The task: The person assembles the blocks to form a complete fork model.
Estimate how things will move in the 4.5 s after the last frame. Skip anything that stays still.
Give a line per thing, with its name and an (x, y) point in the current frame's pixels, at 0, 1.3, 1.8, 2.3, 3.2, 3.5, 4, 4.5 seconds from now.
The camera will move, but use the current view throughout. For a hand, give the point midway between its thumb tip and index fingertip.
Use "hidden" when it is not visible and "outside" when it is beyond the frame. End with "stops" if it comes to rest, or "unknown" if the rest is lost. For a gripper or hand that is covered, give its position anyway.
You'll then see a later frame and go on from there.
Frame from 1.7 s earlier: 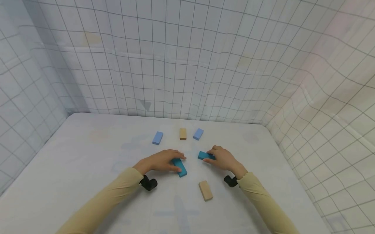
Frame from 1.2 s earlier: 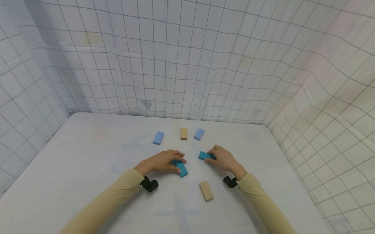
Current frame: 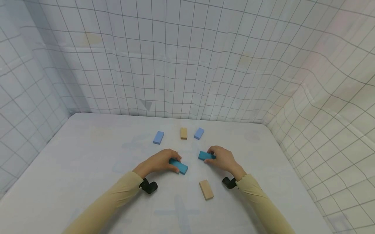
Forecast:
long teal block: (207, 156) (205, 157) (203, 155) (203, 152) (202, 152) (200, 152) (201, 151) (197, 149)
left hand: (174, 167) (173, 165) (174, 162) stops
right hand: (200, 158) (199, 158) (197, 155) (196, 153) (194, 152) (193, 152) (193, 150) (190, 149)

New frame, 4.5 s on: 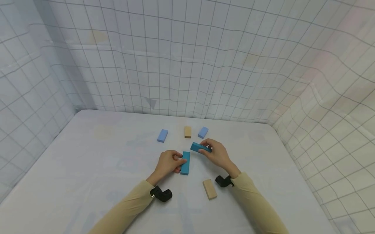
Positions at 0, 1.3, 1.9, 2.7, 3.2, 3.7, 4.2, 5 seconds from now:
long teal block: (201, 148) (187, 144) stops
right hand: (194, 148) (181, 142) (180, 143) (180, 143) (181, 144) (185, 147) (185, 146) unknown

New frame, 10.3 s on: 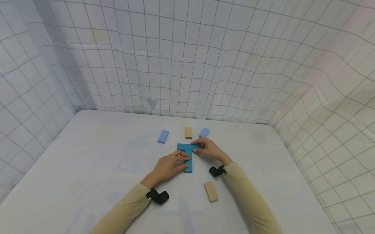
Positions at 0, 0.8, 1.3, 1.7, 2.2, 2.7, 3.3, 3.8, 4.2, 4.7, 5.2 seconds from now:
right hand: (187, 148) (187, 147) (191, 147) (197, 152) (200, 169) (204, 184) (205, 191) (204, 191) (203, 191) stops

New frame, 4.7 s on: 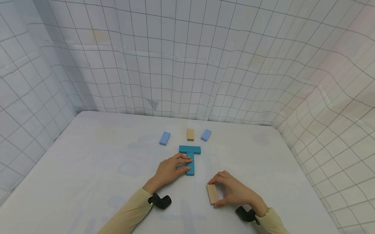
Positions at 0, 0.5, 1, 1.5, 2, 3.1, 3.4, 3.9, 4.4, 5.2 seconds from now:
natural wood block: (213, 194) (210, 195) (208, 193) (206, 194) (201, 193) (193, 189) (192, 188) (191, 186) stops
right hand: (204, 195) (202, 195) (201, 194) (200, 194) (196, 194) (189, 191) (188, 190) (186, 188) stops

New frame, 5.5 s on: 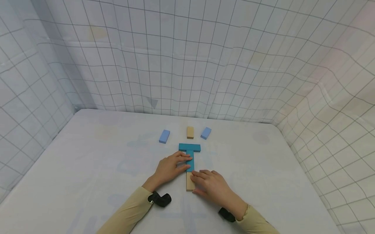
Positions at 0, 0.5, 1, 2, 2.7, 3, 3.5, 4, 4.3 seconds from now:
left hand: (185, 162) (185, 163) (185, 162) (185, 163) (186, 166) (186, 167) (186, 167) (190, 172) (190, 172)
right hand: (186, 184) (185, 184) (185, 184) (191, 188) (192, 190) stops

